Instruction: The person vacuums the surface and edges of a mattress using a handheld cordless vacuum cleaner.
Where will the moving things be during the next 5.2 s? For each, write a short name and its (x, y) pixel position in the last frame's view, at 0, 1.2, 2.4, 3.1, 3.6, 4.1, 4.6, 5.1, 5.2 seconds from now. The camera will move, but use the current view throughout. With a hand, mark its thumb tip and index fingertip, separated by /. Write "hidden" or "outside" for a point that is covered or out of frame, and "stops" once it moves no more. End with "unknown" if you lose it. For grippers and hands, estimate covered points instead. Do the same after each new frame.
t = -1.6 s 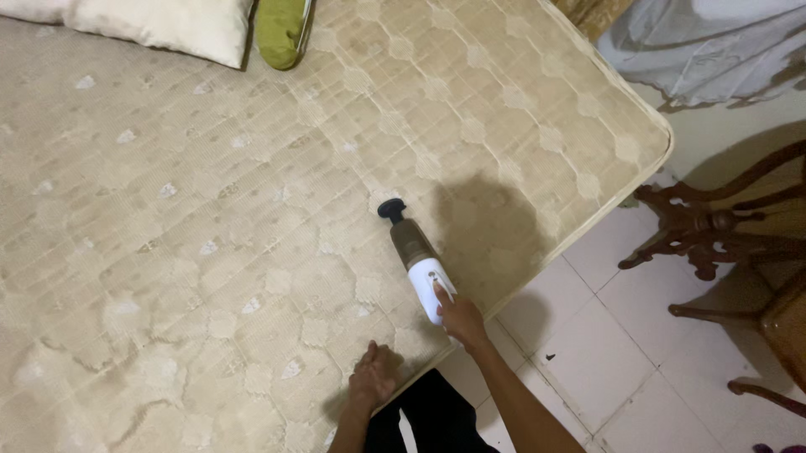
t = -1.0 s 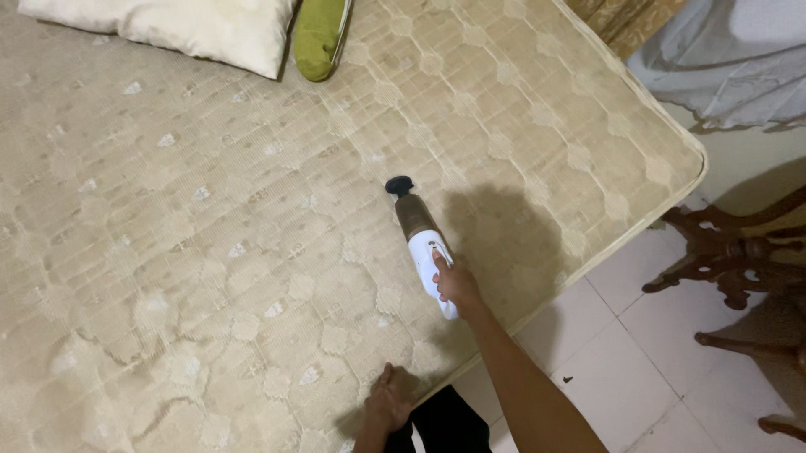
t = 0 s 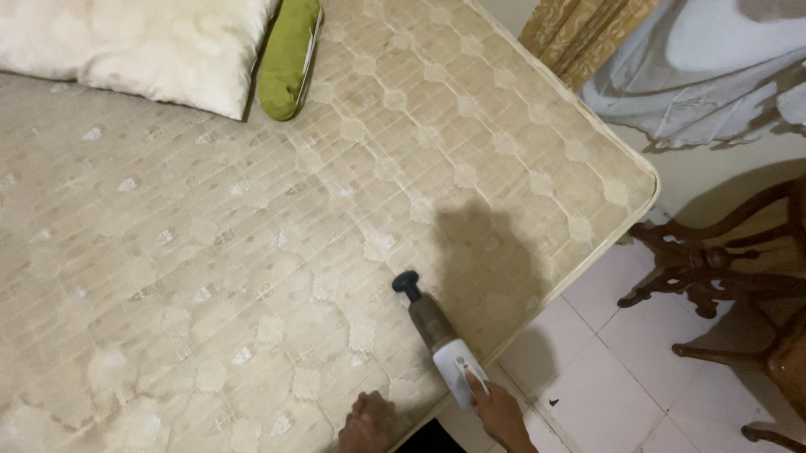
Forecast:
white handheld vacuum cleaner: (447, 345) (429, 325) (424, 288) (464, 354) (455, 344) (430, 290) (417, 259) (426, 280) (431, 287)
left hand: (390, 427)/(401, 414) (391, 386)/(382, 367) (393, 388)/(381, 367) (390, 388)/(378, 363) (395, 396)/(383, 365) (395, 400)/(383, 368) (397, 400)/(385, 370) (393, 378)/(378, 356) (396, 369)/(380, 351)
right hand: (471, 376)/(476, 407) (447, 353)/(447, 374) (441, 312)/(445, 336) (488, 398)/(488, 386) (477, 393)/(475, 378) (446, 314)/(446, 340) (427, 275)/(428, 309) (442, 300)/(444, 333) (447, 309)/(449, 342)

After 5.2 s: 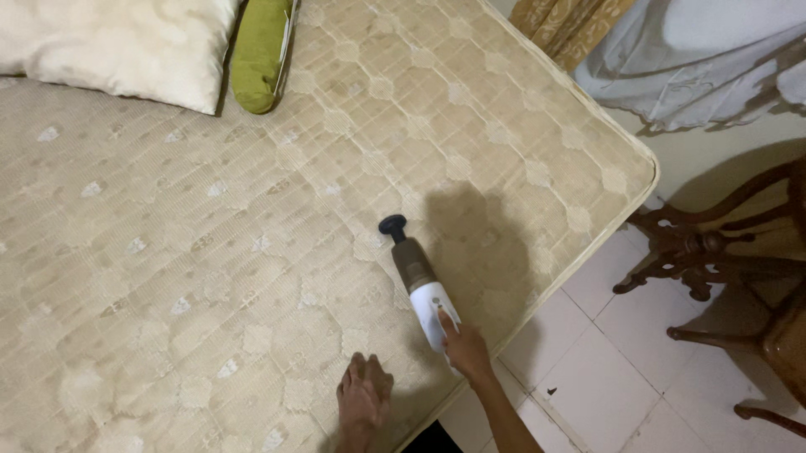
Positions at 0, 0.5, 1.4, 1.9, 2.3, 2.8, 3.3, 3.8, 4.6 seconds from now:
white handheld vacuum cleaner: (424, 288) (457, 335) (445, 326) (424, 275) (413, 253) (435, 298) (465, 354) (463, 354) (443, 309)
left hand: (389, 377)/(372, 357) (395, 353)/(373, 320) (392, 386)/(379, 345) (395, 389)/(380, 348) (392, 392)/(378, 354) (385, 404)/(368, 379) (385, 409)/(366, 383) (377, 415)/(356, 373) (370, 410)/(344, 382)
right hand: (442, 312)/(445, 345) (479, 367)/(481, 397) (454, 365)/(474, 338) (431, 305)/(442, 280) (417, 276)/(430, 255) (445, 327)/(454, 301) (479, 388)/(485, 360) (476, 390)/(483, 363) (453, 336)/(463, 313)

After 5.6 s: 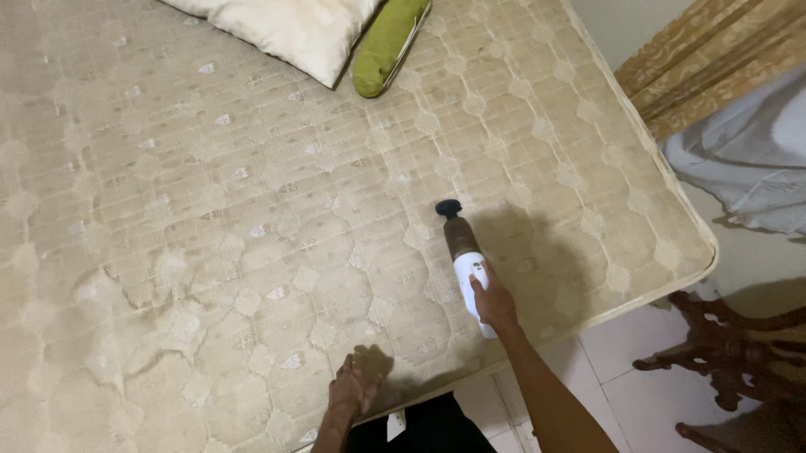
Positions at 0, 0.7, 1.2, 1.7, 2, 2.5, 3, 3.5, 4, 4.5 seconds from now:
white handheld vacuum cleaner: (469, 260) (482, 301) (488, 340) (479, 326) (474, 306) (468, 265) (477, 278) (489, 326) (501, 381) (496, 398)
left hand: (380, 378)/(358, 357) (395, 376)/(377, 348) (401, 374)/(386, 349) (396, 379)/(384, 352) (398, 379)/(385, 355) (398, 382)/(382, 358) (398, 388)/(377, 363) (388, 400)/(371, 372) (377, 414)/(370, 379) (369, 413)/(359, 381)
right hand: (472, 277)/(484, 261) (486, 329)/(498, 309) (492, 373)/(506, 350) (480, 355)/(494, 336) (477, 332)/(489, 313) (469, 282)/(484, 266) (478, 300)/(492, 282) (493, 353)/(506, 334) (501, 412)/(517, 393) (492, 431)/(512, 411)

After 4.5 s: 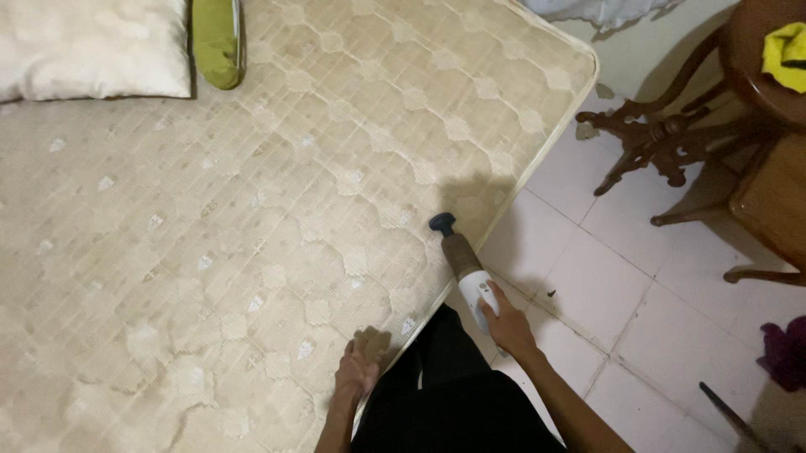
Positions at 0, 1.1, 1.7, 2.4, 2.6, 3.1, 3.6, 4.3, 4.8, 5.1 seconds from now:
white handheld vacuum cleaner: (472, 277) (435, 223) (471, 264) (495, 295) (495, 289) (464, 250) (443, 223) (482, 251) (509, 280) (515, 291)
left hand: (382, 354)/(361, 336) (375, 358)/(355, 334) (388, 344)/(376, 323) (408, 332)/(394, 319) (408, 331)/(402, 317) (407, 334)/(391, 315) (408, 333)/(392, 313) (407, 335)/(391, 318) (412, 339)/(409, 322) (410, 336)/(394, 315)
right hand: (481, 302)/(490, 279) (439, 238)/(449, 223) (479, 289)/(487, 269) (506, 322)/(513, 302) (505, 316)/(511, 295) (475, 275)/(481, 254) (451, 240)/(460, 224) (496, 273)/(503, 256) (525, 303)/(531, 286) (529, 315)/(535, 299)

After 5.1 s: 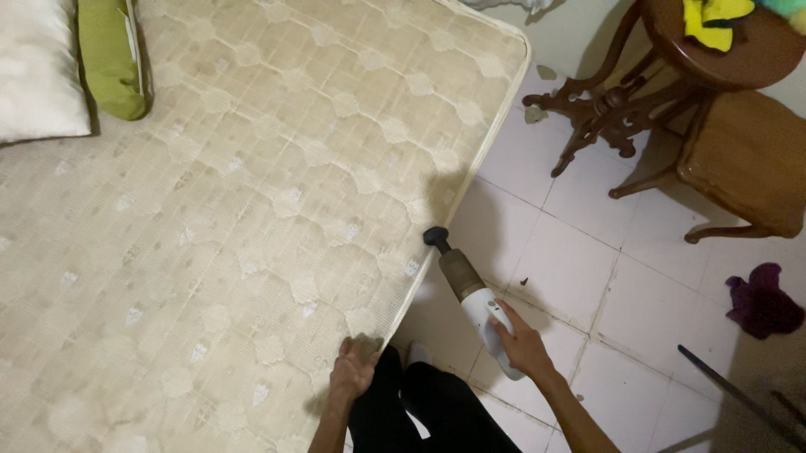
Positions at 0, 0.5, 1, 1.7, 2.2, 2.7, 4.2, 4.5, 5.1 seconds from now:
white handheld vacuum cleaner: (476, 294) (459, 281) (414, 256) (427, 264) (459, 292) (470, 311) (409, 263) (429, 281) (463, 311)
left hand: (378, 354)/(360, 333) (379, 355)/(362, 335) (377, 355)/(369, 336) (374, 351)/(360, 334) (361, 345)/(332, 319) (370, 334)/(337, 312) (368, 345)/(345, 323) stops
right hand: (492, 319)/(498, 300) (475, 307)/(480, 284) (427, 279)/(431, 257) (442, 286)/(446, 264) (476, 314)/(480, 292) (490, 335)/(493, 315) (424, 285)/(428, 263) (446, 304)/(450, 282) (484, 336)/(485, 313)

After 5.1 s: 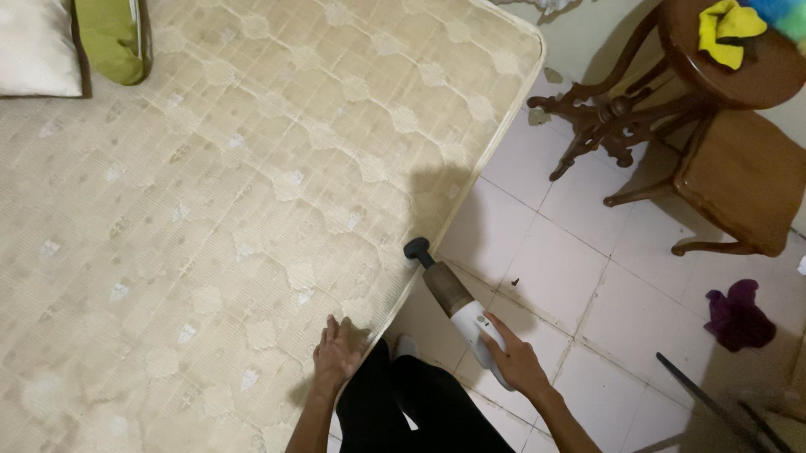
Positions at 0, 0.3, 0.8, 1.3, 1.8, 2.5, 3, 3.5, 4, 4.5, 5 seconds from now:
white handheld vacuum cleaner: (465, 308) (473, 319) (450, 304) (404, 269) (395, 256) (446, 292) (472, 312) (467, 316) (430, 296) (403, 274) (380, 262)
left hand: (368, 339)/(344, 317) (366, 342)/(343, 317) (365, 343)/(344, 317) (363, 345)/(343, 320) (363, 347)/(343, 323) (360, 353)/(339, 332) (361, 355)/(337, 336) (360, 355)/(339, 335) (359, 358)/(337, 340) stops
right hand: (485, 335)/(486, 312) (493, 346)/(496, 323) (468, 330)/(470, 307) (419, 293)/(424, 270) (406, 279)/(412, 256) (463, 316)/(466, 292) (490, 336)/(492, 314) (487, 343)/(487, 319) (449, 320)/(451, 297) (418, 295)/(422, 272) (395, 279)/(401, 257)

